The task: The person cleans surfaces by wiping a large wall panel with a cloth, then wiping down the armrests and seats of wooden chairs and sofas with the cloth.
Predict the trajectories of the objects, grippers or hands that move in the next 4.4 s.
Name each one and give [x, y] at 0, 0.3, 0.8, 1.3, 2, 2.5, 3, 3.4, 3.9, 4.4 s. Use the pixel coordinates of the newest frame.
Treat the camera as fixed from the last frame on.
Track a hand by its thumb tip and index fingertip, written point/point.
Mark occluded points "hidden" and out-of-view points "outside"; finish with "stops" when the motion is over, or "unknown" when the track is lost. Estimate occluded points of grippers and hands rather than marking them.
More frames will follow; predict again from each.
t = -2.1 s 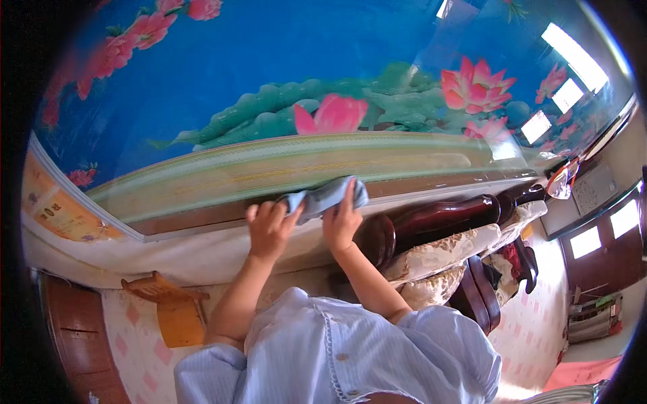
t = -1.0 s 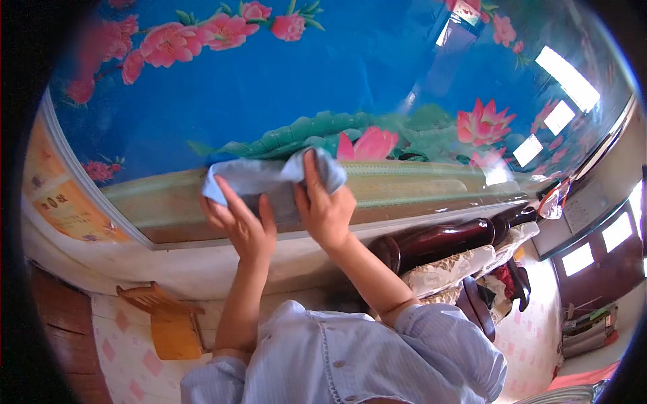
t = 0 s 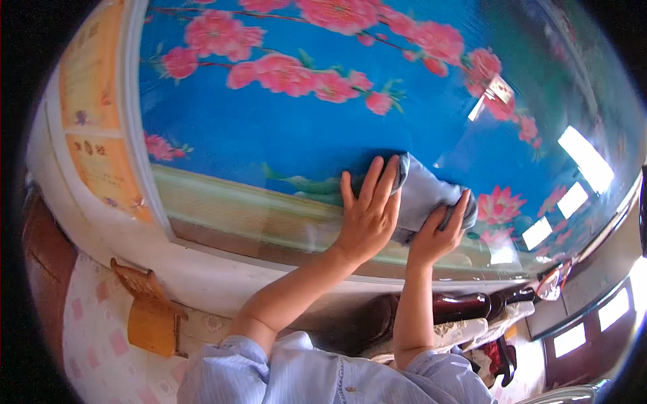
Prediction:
light blue cloth: [425, 197] [339, 116] [172, 21] [149, 81] [181, 222] [192, 264] [171, 206] [170, 211] [172, 219] [198, 248]
left hand: [393, 201]/[396, 174] [308, 127]/[283, 75] [157, 17]/outside [137, 101]/[123, 75] [168, 236]/[165, 222] [180, 271]/[172, 252] [151, 197]/[140, 176] [149, 200]/[146, 177] [152, 212]/[152, 193] [188, 252]/[174, 232]
right hand: [445, 206]/[466, 190] [390, 117]/[407, 83] [197, 5]/outside [167, 78]/[152, 55] [189, 233]/[173, 217] [212, 270]/[199, 255] [193, 215]/[178, 194] [191, 217]/[176, 199] [194, 226]/[178, 208] [218, 253]/[202, 241]

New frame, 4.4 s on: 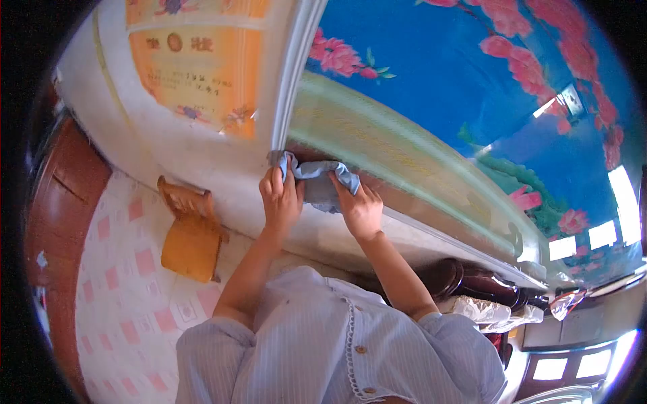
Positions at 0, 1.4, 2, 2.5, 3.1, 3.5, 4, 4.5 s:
light blue cloth: [318, 181] outside [611, 114] [617, 202] [573, 235] [494, 252] [486, 254] [405, 219]
left hand: [297, 182]/[287, 158] outside [602, 109]/[607, 95] [614, 198]/[619, 195] [569, 231]/[579, 226] [491, 257]/[496, 256] [476, 255]/[481, 251] [391, 223]/[394, 220]
right hand: [345, 191]/[333, 174] [535, 17]/outside [609, 131]/[619, 119] [613, 208]/[621, 202] [570, 237]/[575, 236] [487, 256]/[500, 254] [477, 254]/[489, 252] [405, 226]/[412, 218]

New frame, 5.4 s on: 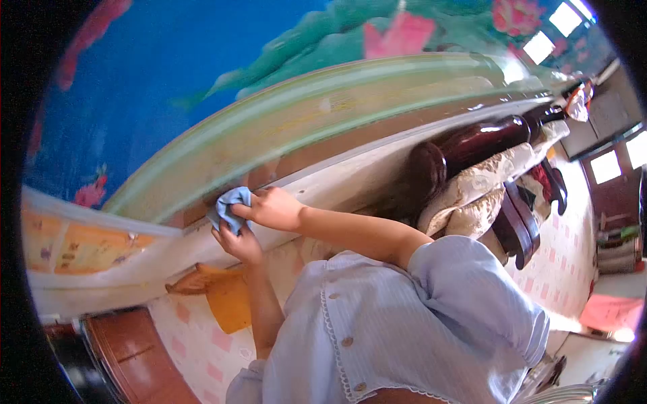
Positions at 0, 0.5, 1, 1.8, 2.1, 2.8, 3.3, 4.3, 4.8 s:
light blue cloth: [231, 207] [396, 138] [484, 99] [564, 42] [586, 33] [518, 91] [443, 123] [432, 339] [443, 383]
left hand: [238, 215]/[223, 212] [379, 160]/[386, 148] [463, 117]/[475, 107] [556, 50]/[554, 47] [578, 37]/[580, 34] [515, 101]/[517, 98] [435, 138]/[442, 129] [428, 330]/[442, 328] [449, 364]/[455, 368]
right hand: [251, 214]/[241, 209] [404, 150]/[403, 141] [477, 106]/[486, 99] [562, 47]/[568, 39] unknown

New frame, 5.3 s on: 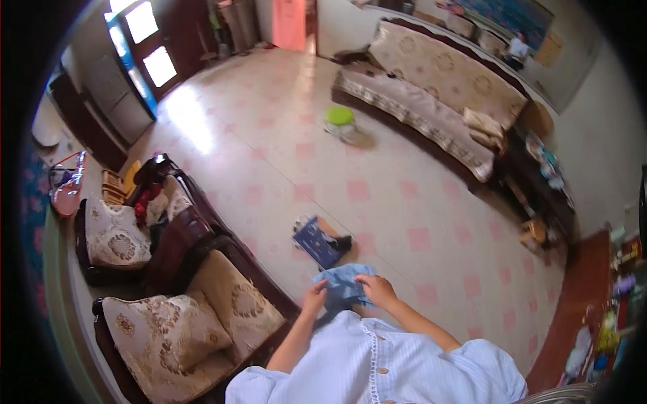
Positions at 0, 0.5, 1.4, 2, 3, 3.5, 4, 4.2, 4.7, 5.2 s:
light blue cloth: [344, 285] [338, 174] [374, 81] [345, 52] [343, 45] [342, 51] [344, 55] [343, 55] [342, 55] [347, 52]
left hand: [327, 291]/[328, 281] [317, 178]/[319, 176] [364, 88]/[363, 86] [335, 55]/[336, 54] [339, 49]/[337, 47] [341, 51]/[339, 48] [343, 53]/[340, 50] [343, 55]/[339, 51] [342, 61]/[338, 56] [347, 53]/[345, 50]
right hand: [365, 285]/[358, 279] [361, 164]/[355, 161] [383, 75]/[380, 75] [354, 48]/[352, 49] [349, 43]/[347, 42] [342, 49]/[342, 47] [342, 50]/[342, 48] [341, 51]/[342, 49] [339, 54]/[339, 51] [347, 50]/[348, 49]

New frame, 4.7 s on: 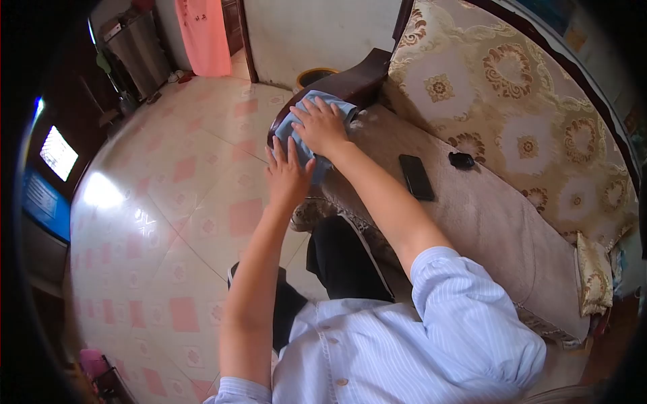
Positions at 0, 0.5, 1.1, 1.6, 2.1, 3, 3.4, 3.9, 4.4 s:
light blue cloth: [308, 126] [324, 97] [356, 79] [337, 87] [300, 130] [477, 309] [504, 376] outside hidden
left hand: [313, 160]/[290, 137] [328, 105]/[317, 89] [356, 80]/[350, 73] [337, 92]/[331, 79] [285, 139]/[289, 119] [456, 304]/[474, 295] [496, 373]/[509, 374] outside unknown
right hand: [294, 125]/[293, 106] [321, 86]/[323, 78] [354, 72]/[356, 68] [341, 79]/[341, 78] [303, 116]/[304, 115] [493, 302]/[499, 291] [513, 371]/[522, 366] outside unknown

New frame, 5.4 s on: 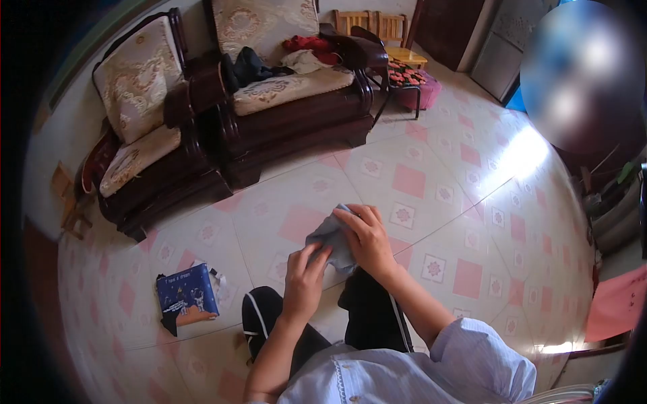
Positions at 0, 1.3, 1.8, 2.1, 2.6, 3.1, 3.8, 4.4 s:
light blue cloth: [334, 238] [403, 98] [394, 71] [375, 38] [366, 39] [341, 34] [340, 33] [369, 39]
left hand: [322, 269]/[328, 248] [395, 114]/[399, 101] [389, 80]/[392, 70] [371, 48]/[370, 39] [368, 45]/[361, 35] [345, 34]/[341, 33] [344, 35]/[341, 34] [368, 45]/[364, 37]
right hand: [347, 229]/[339, 211] [412, 94]/[408, 80] [402, 66]/[397, 56] [384, 38]/[383, 28] [365, 37]/[362, 32] [344, 38]/[343, 38] [343, 37]/[343, 36] [368, 37]/[365, 36]

